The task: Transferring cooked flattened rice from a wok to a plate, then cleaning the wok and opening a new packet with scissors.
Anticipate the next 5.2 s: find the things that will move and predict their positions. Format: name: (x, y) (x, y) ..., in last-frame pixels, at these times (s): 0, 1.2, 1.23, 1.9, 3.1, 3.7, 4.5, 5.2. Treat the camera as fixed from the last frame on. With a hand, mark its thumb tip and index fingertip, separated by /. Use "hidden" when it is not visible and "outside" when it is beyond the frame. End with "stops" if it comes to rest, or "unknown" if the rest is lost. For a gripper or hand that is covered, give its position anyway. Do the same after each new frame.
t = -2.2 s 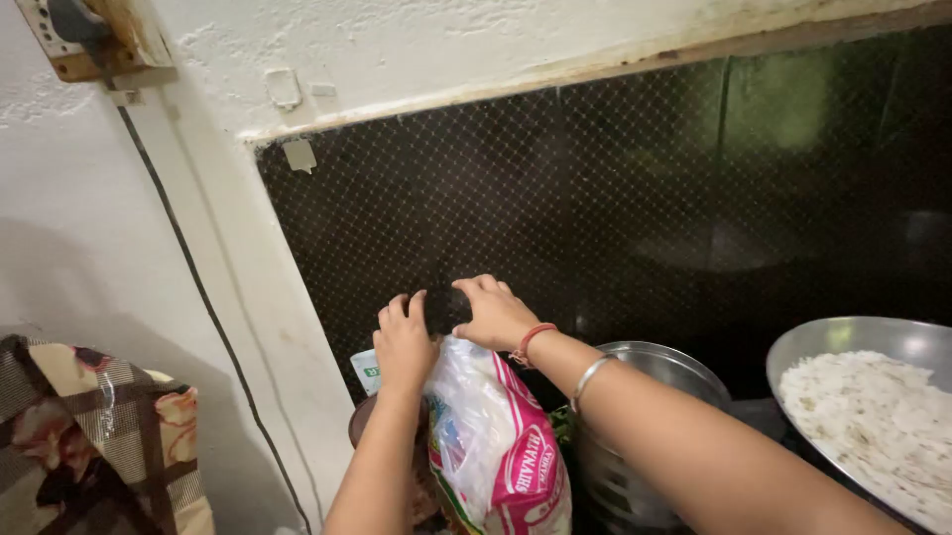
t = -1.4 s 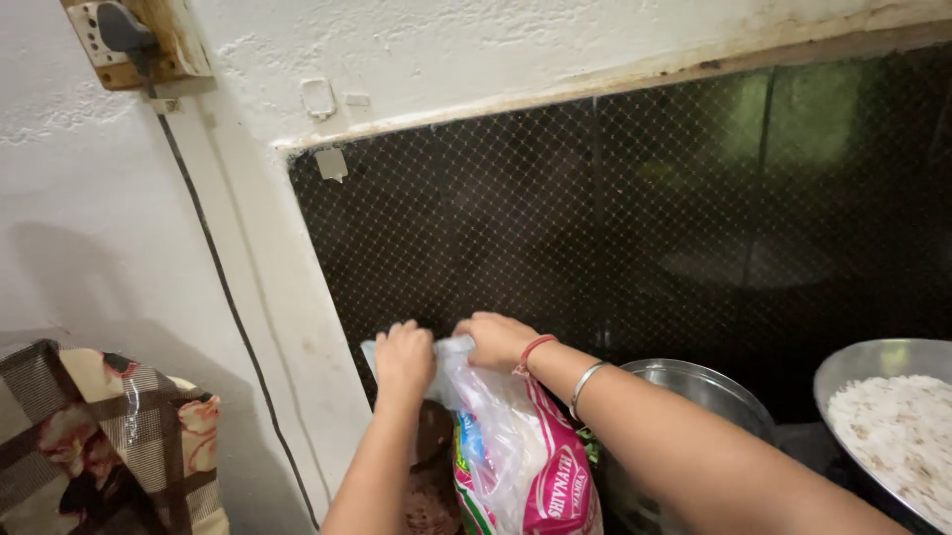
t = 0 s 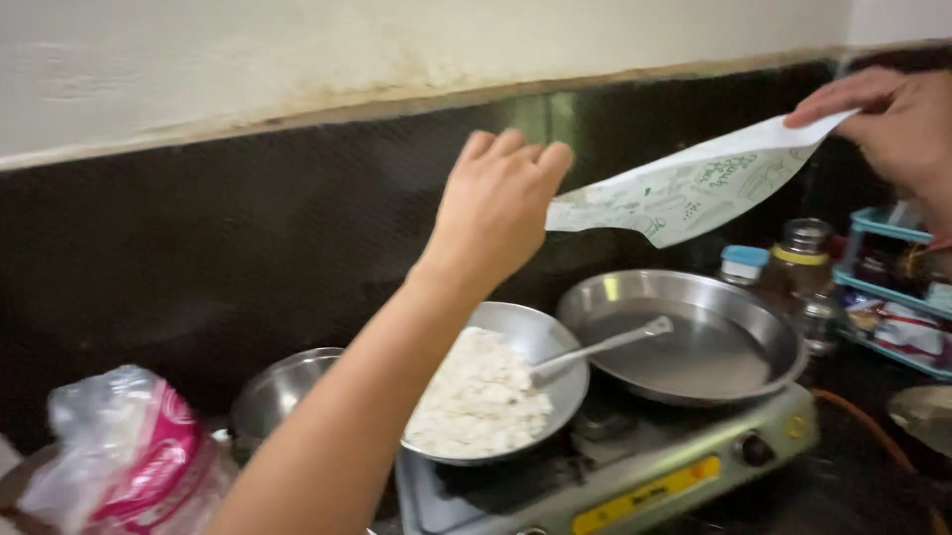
white paper sheet with green print: (687, 186) (819, 251) (818, 252) (758, 324) (718, 326) (699, 329) (710, 334) (710, 317)
left hand: (530, 184)/(544, 177) (770, 254)/(764, 245) (771, 265)/(764, 256) (748, 369)/(739, 360) (758, 393)/(689, 354) (751, 385)/(690, 353) (755, 383)/(672, 345) (759, 371)/(678, 333)
right hand: (814, 124)/(799, 125) (881, 219)/(873, 208) (877, 229)/(868, 219) (831, 305)/(811, 306) (739, 374)/(693, 330) (708, 361)/(681, 324) (707, 308)/(696, 288) (699, 290)/(685, 255)

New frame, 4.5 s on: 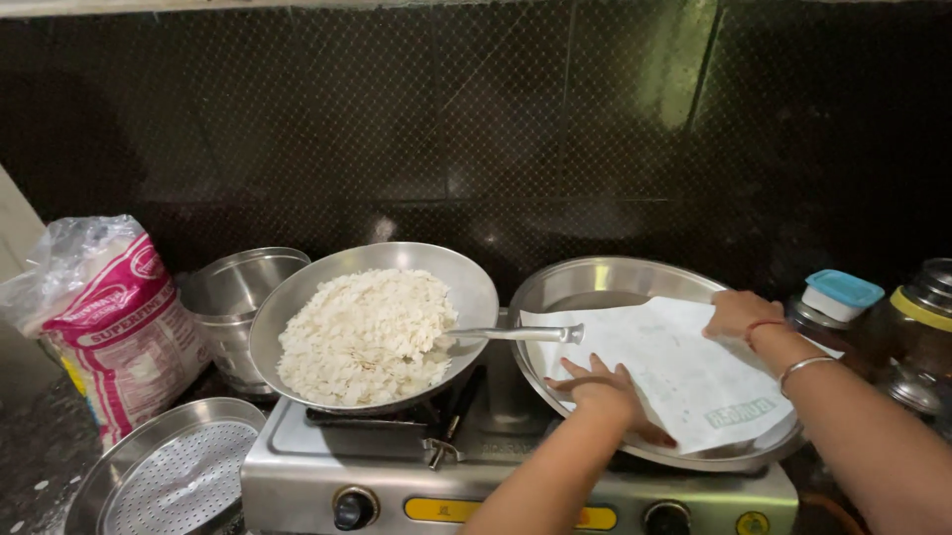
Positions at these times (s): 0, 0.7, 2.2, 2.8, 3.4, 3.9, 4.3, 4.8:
white paper sheet with green print: (677, 369) (697, 349) (726, 356) stops
steel slotted spoon: (498, 333) (498, 333) (498, 333) (489, 328) (486, 298) (522, 298) (508, 310) (487, 310)
blue and white checkered cloth: outside outside outside outside outside outside (302, 519) (372, 425)
left hand: (674, 451)/(612, 363) (694, 439)/(628, 353) (626, 449)/(615, 447) (447, 424)/(447, 431) (344, 414)/(332, 414) outside (243, 455)/(201, 461) (326, 341)/(291, 345)
right hand: (709, 335)/(714, 306) (725, 309)/(728, 260) (624, 301)/(627, 265) (536, 319)/(556, 314) (533, 286)/(526, 277) (553, 293)/(552, 285) (539, 304)/(541, 295) (519, 306)/(525, 297)

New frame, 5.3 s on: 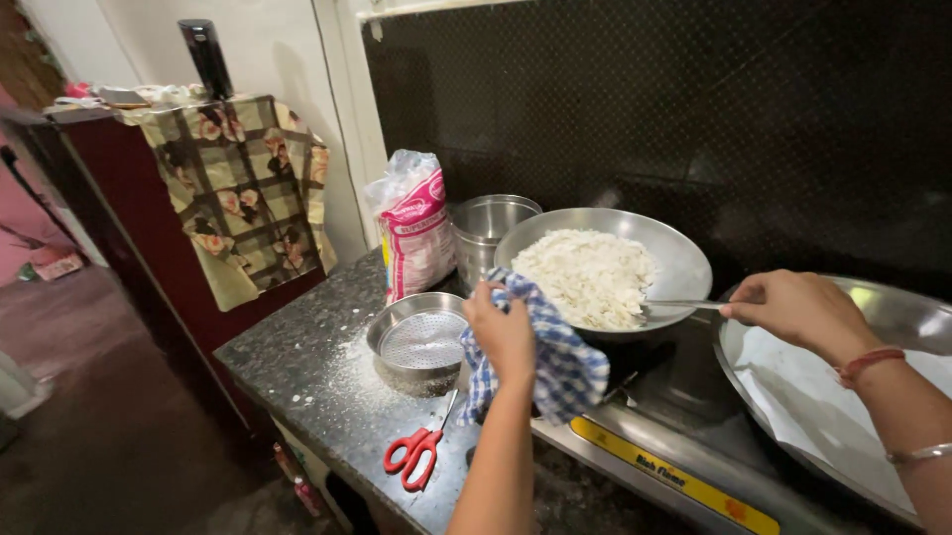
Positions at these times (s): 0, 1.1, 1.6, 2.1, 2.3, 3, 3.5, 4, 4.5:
steel slotted spoon: (684, 305) (693, 307) (761, 302) outside outside outside (734, 287) (641, 313) (658, 296)
blue and white checkered cloth: (543, 354) (540, 374) (547, 373) (548, 381) (552, 374) (541, 376) (531, 369) stops
left hand: (512, 300)/(498, 290) (528, 314)/(511, 301) (530, 317)/(511, 305) (531, 323)/(509, 310) (530, 322)/(510, 313) (526, 320)/(504, 307) stops
right hand: (725, 314)/(743, 312) (753, 335)/(754, 331) (827, 344)/(832, 339) outside outside outside (798, 323)/(801, 310) (687, 327)/(690, 324) (724, 333)/(725, 328)

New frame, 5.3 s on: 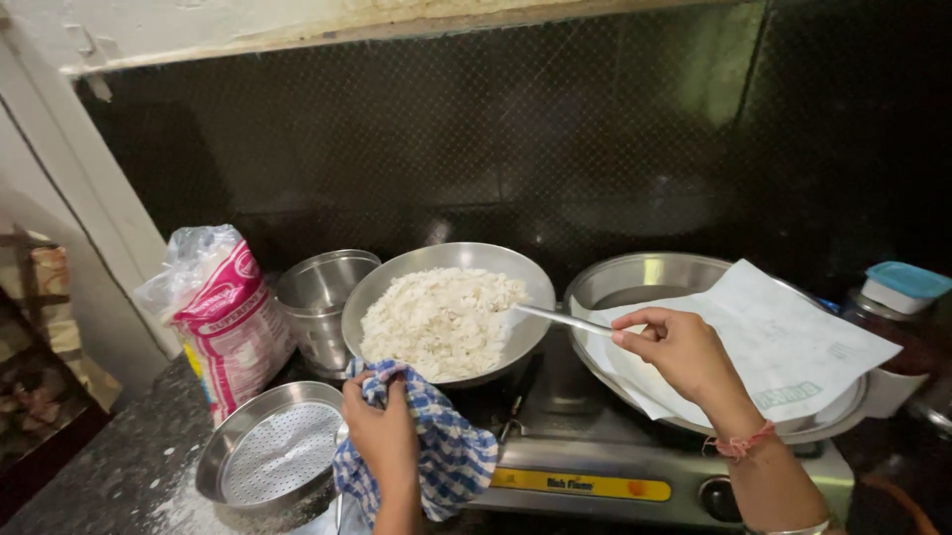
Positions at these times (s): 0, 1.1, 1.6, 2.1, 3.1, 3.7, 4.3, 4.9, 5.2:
steel slotted spoon: (558, 317) (781, 325) (538, 304) (481, 321) (568, 303) (748, 355) (678, 284) (496, 329) (467, 318)
right hand: (619, 338)/(620, 331) (844, 372)/(843, 357) (592, 305)/(589, 292) (521, 320)/(520, 316) (639, 329)/(631, 318) (812, 394)/(808, 382) (754, 338)/(748, 321) (546, 321)/(545, 318) (511, 322)/(510, 312)

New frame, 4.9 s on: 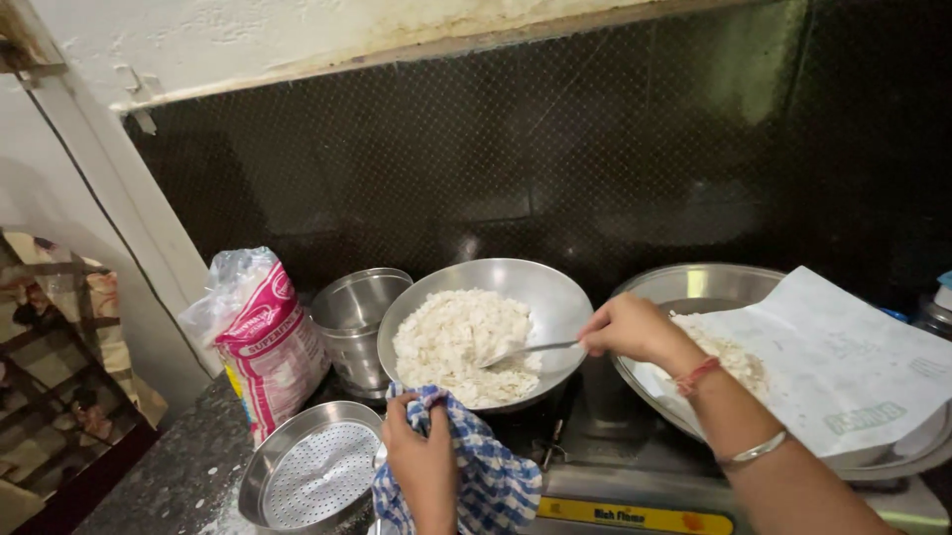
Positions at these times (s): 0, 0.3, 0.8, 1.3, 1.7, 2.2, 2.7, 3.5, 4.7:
steel slotted spoon: (535, 349) (505, 338) (567, 327) (794, 362) (850, 357) (612, 314) (547, 337) (563, 333) (847, 328)
blue and white checkered cloth: (469, 464) (467, 461) (464, 461) (470, 456) (434, 444) (479, 463) (470, 457) (523, 461) (577, 452)
left hand: (437, 405)/(417, 399) (436, 404)/(415, 398) (437, 405)/(414, 398) (439, 411)/(414, 405) (422, 416)/(402, 418) (445, 405)/(421, 397) (436, 403)/(416, 395) (478, 403)/(455, 405) (516, 392)/(493, 388)
right hand: (590, 341)/(588, 337) (552, 342)/(550, 331) (633, 347)/(624, 335) (881, 416)/(878, 399) (951, 431)/(940, 402) (680, 331)/(677, 316) (595, 329)/(588, 321) (634, 344)/(622, 333) (951, 403)/(943, 381)

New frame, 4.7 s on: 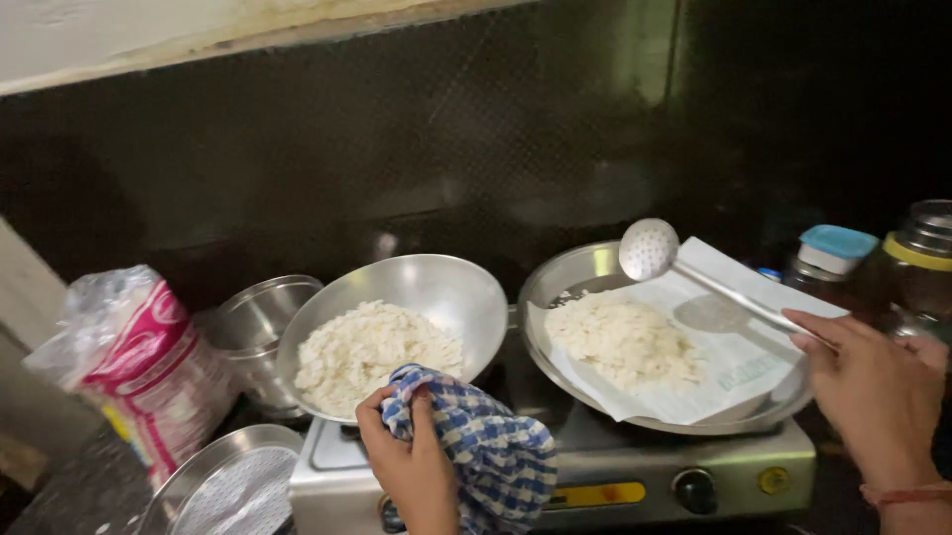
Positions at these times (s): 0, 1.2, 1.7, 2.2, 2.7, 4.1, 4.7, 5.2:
steel slotted spoon: (717, 288) (406, 352) (472, 321) (512, 319) (526, 320) (710, 323) (549, 267) (466, 337)
blue and white checkered cloth: (483, 446) (357, 467) (409, 467) (445, 474) (446, 478) (442, 472) (439, 453) (435, 452)
left hand: (417, 395)/(393, 394) (290, 404)/(259, 410) (371, 391)/(341, 389) (455, 365)/(431, 351) (463, 383)/(442, 356) (474, 386)/(452, 354) (485, 392)/(460, 356) (472, 391)/(459, 357)
right hand: (799, 344)/(792, 326) (448, 357)/(455, 344) (519, 339)/(522, 324) (565, 341)/(571, 329) (584, 347)/(589, 335) (788, 371)/(779, 348) (625, 306)/(622, 292) (513, 316)/(507, 303)

